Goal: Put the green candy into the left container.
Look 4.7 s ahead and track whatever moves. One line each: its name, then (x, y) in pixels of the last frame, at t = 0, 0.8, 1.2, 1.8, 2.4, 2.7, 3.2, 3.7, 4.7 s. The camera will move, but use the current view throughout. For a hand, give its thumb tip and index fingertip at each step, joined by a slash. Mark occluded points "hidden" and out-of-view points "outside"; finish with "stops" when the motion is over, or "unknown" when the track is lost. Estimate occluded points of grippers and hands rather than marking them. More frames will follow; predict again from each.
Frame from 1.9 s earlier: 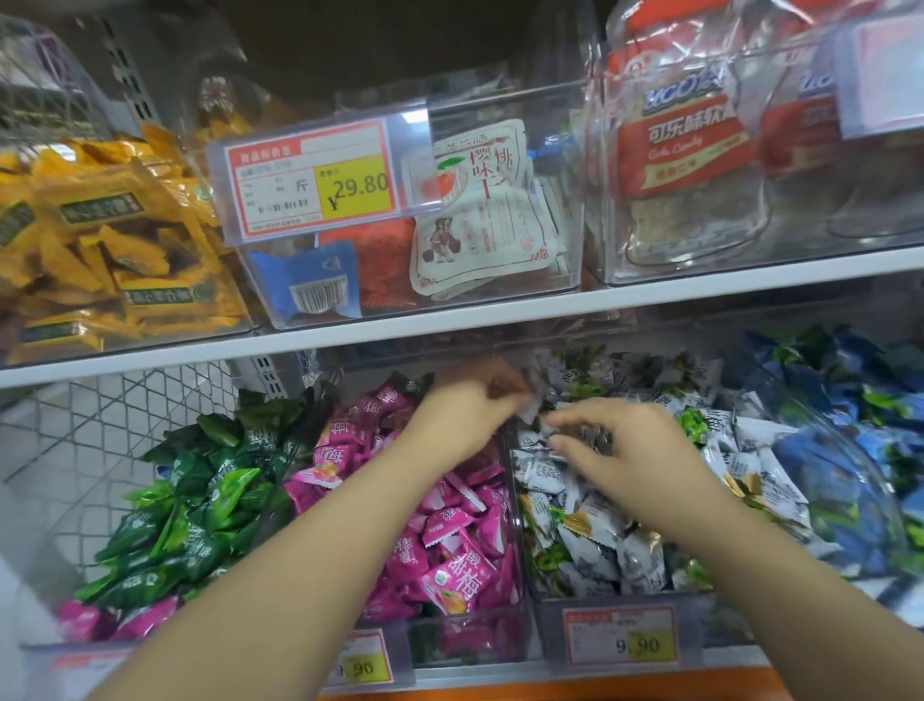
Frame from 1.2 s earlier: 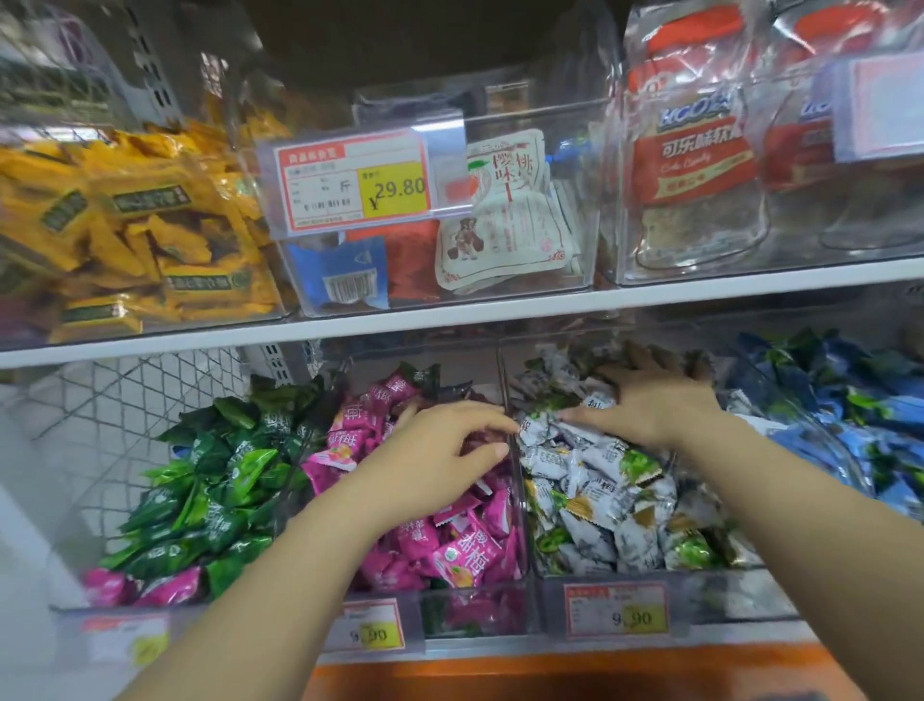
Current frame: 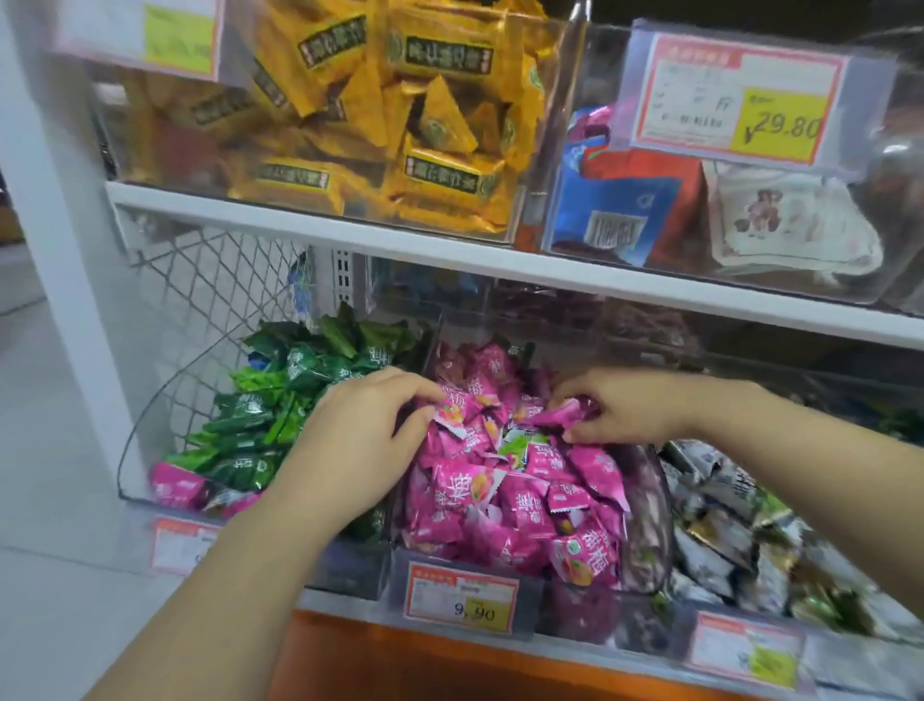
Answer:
blue and green wrapped candy: (517, 447) (520, 411) (456, 374) (394, 359) (404, 364) (393, 363) (398, 363) (400, 363) (911, 482)
blue and green wrapped candy: hidden hidden hidden hidden hidden (487, 401) (488, 392) (535, 344) outside
left hand: (432, 401)/(449, 388) (441, 398)/(460, 378) (463, 369)/(476, 343) (407, 345)/(408, 342) (414, 352)/(421, 342) (402, 351)/(408, 341) (410, 352)/(414, 349) (398, 364)/(404, 328) (826, 469)/(872, 460)
right hand: (557, 433)/(540, 396) (521, 384)/(534, 394) (503, 336)/(497, 353) (490, 412)/(489, 368) (516, 403)/(495, 359) (496, 420)/(503, 405) (480, 414)/(468, 383) (506, 356)/(513, 344) outside

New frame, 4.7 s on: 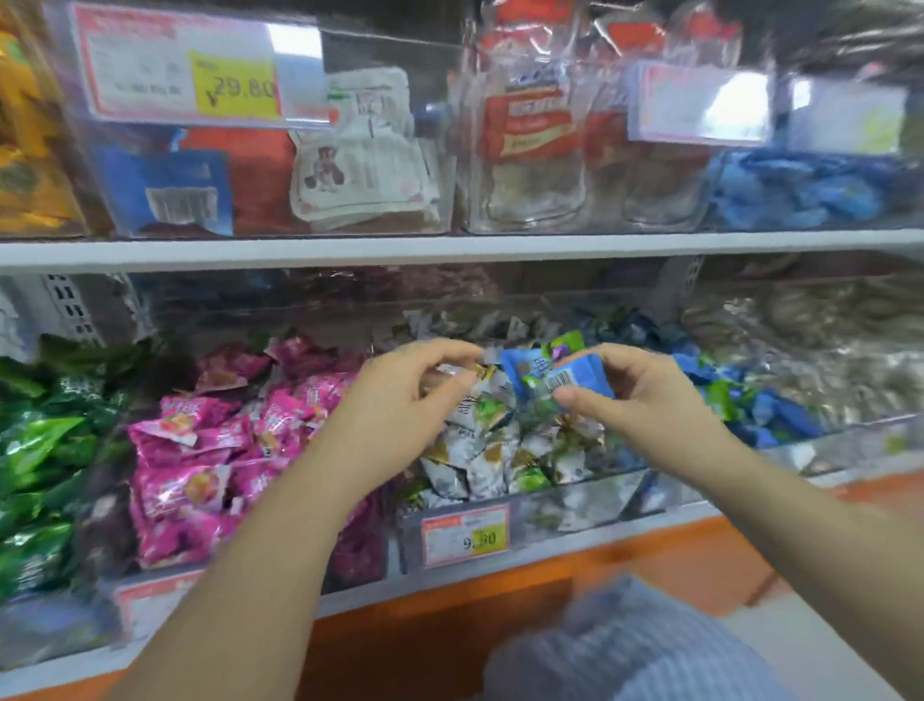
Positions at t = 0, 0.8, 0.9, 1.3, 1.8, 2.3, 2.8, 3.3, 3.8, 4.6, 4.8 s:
white wrapped candy: hidden hidden hidden hidden (244, 391) (244, 391) (244, 391) (261, 382) (219, 368) (43, 389) (47, 390)
left hand: (475, 371)/(495, 355) (334, 370)/(353, 350) (277, 383)/(302, 364) (68, 470)/(98, 446) (82, 440)/(114, 411) (101, 421)/(130, 394) (92, 432)/(123, 407) (97, 426)/(127, 402) (87, 414)/(113, 388) (85, 394)/(78, 356) (88, 396)/(84, 356)
right hand: (552, 393)/(552, 388) (492, 344)/(481, 327) (428, 352)/(410, 339) (262, 426)/(240, 395) (278, 440)/(277, 411) (239, 428)/(248, 412) (261, 433)/(295, 426) (259, 395)/(258, 368) (223, 356)/(234, 354) (259, 415)/(241, 395) (252, 413)/(240, 392)

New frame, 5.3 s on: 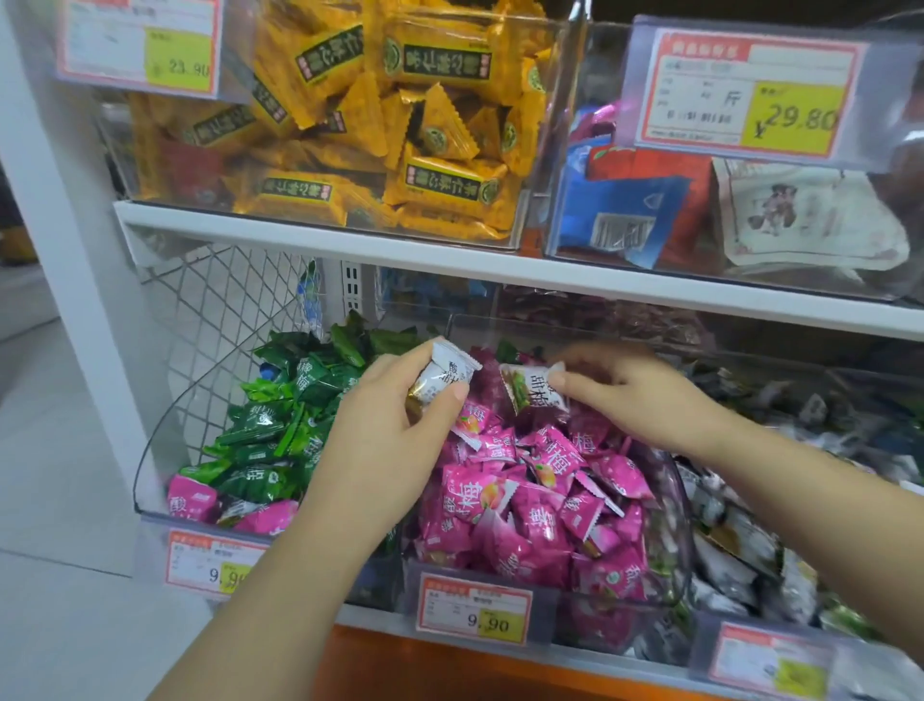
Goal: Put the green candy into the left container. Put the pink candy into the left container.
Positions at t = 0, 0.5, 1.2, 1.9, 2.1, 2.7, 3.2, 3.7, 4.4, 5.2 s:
white wrapped candy: (442, 371) (701, 423) hidden hidden hidden hidden hidden hidden hidden hidden
white wrapped candy: (531, 387) (744, 477) hidden hidden hidden hidden hidden hidden hidden hidden
white wrapped candy: hidden hidden hidden hidden hidden hidden hidden hidden (555, 417) (474, 404)
left hand: (460, 379)/(458, 335) (704, 427)/(683, 405) (759, 508)/(737, 518) (467, 442)/(477, 435) (444, 434)/(457, 420) (443, 422)/(458, 413) (444, 425)/(459, 415) (445, 428)/(459, 418) (448, 423)/(460, 414) (487, 409)/(492, 369)
right hand: (542, 374)/(542, 383) (774, 466)/(749, 473) (889, 473)/(853, 441) (578, 441)/(554, 422) (516, 466)/(484, 436) (516, 424)/(507, 418) (516, 456)/(495, 450) (549, 424)/(526, 407) (551, 408)/(539, 401) (510, 404)/(507, 403)

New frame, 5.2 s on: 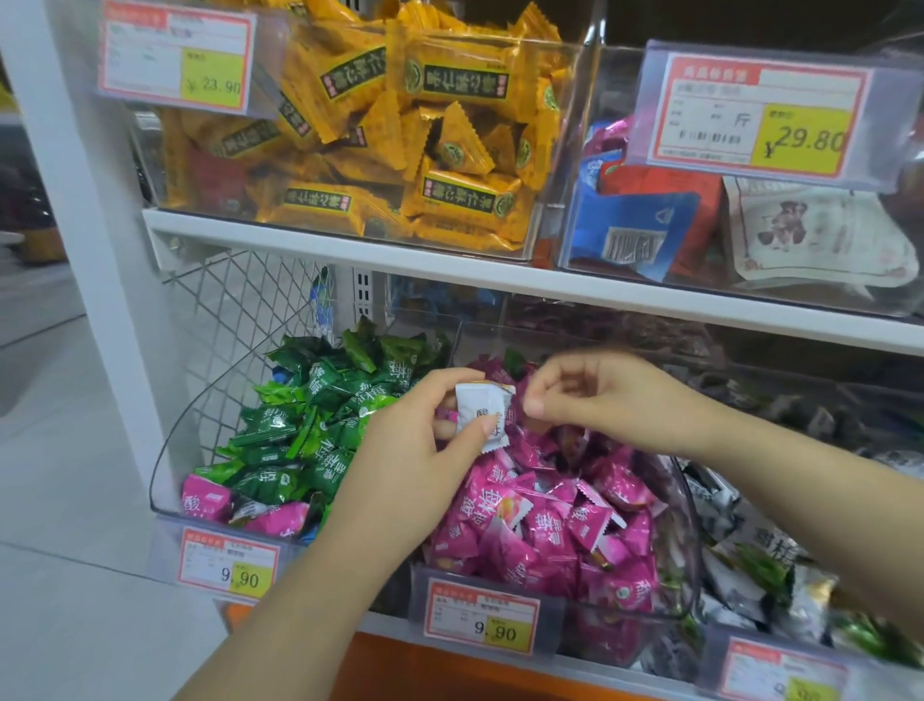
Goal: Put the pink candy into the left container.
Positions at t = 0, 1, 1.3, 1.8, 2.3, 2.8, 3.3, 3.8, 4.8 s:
white wrapped candy: (484, 412) (454, 400) (452, 399) (617, 442) hidden hidden hidden hidden hidden
white wrapped candy: hidden (522, 459) (536, 453) (753, 426) outside hidden hidden hidden hidden
left hand: (497, 417)/(503, 377) (469, 407)/(471, 370) (467, 403)/(465, 363) (630, 437)/(619, 423) (780, 507)/(752, 509) (785, 572)/(771, 548) (773, 568)/(792, 549) (501, 470)/(509, 457) (435, 453)/(470, 428)
right hand: (520, 413)/(516, 412) (532, 486)/(511, 449) (542, 458)/(512, 426) (756, 420)/(754, 421) (920, 506)/(909, 482) (899, 568)/(847, 523) (818, 604)/(808, 605) (687, 482)/(692, 494) (525, 431)/(524, 390)

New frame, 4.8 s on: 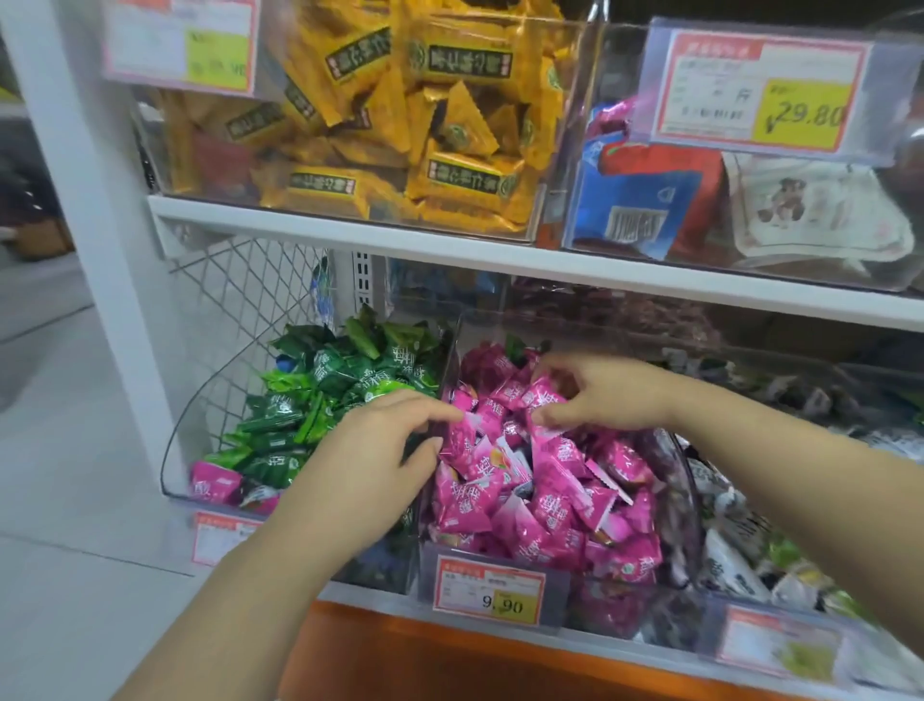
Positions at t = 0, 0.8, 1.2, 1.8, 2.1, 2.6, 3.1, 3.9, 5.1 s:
white wrapped candy: (515, 465) (515, 465) (515, 465) (522, 486) (544, 457) (587, 399) (751, 454) hidden hidden
left hand: (442, 434)/(475, 410) (443, 433)/(476, 411) (440, 436)/(474, 414) (444, 434)/(478, 414) (442, 436)/(475, 414) (446, 430)/(477, 407) (453, 448)/(481, 427) (452, 447)/(482, 428) (453, 440)/(478, 418)
right hand: (528, 413)/(526, 374) (546, 514)/(543, 497) (577, 456)/(550, 446) (514, 490)/(495, 441) (527, 482)/(517, 456) (581, 407)/(580, 370) (734, 464)/(731, 426) (485, 460)/(490, 432) (497, 487)/(508, 501)

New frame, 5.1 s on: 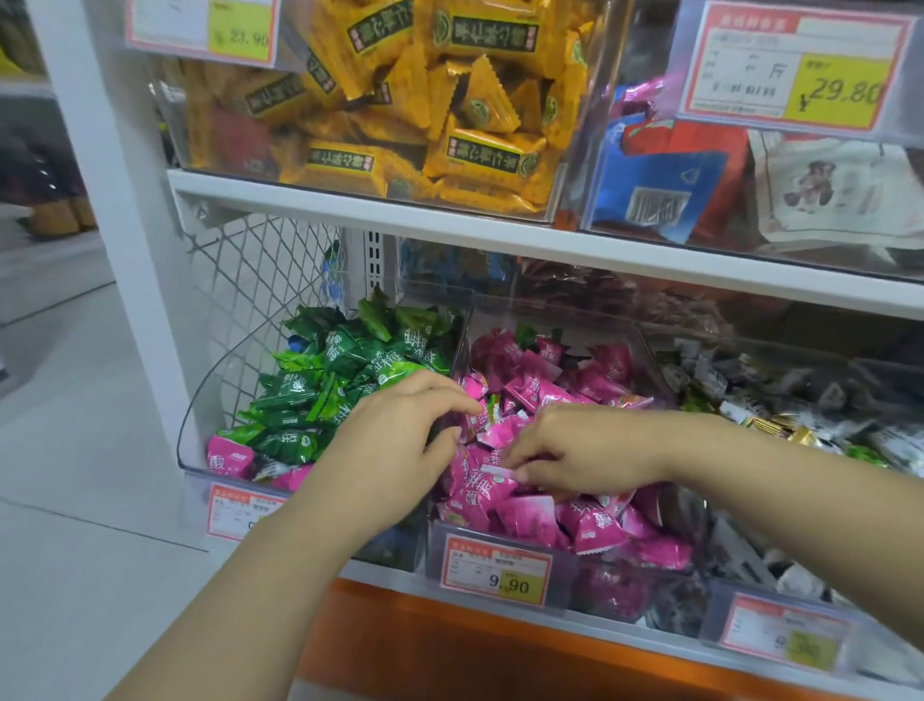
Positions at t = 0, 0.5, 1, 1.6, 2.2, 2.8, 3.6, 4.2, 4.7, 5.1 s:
white wrapped candy: hidden (500, 426) (500, 426) (500, 426) (497, 430) (500, 412) (678, 419) (687, 510) hidden hidden
right hand: (505, 470)/(517, 485) (509, 426)/(495, 400) (575, 335)/(558, 334) (499, 455)/(478, 395) (507, 456)/(482, 386) (508, 434)/(497, 393) (763, 390)/(771, 397) (626, 489)/(611, 430) (754, 391)/(774, 353) (698, 472)/(685, 431)

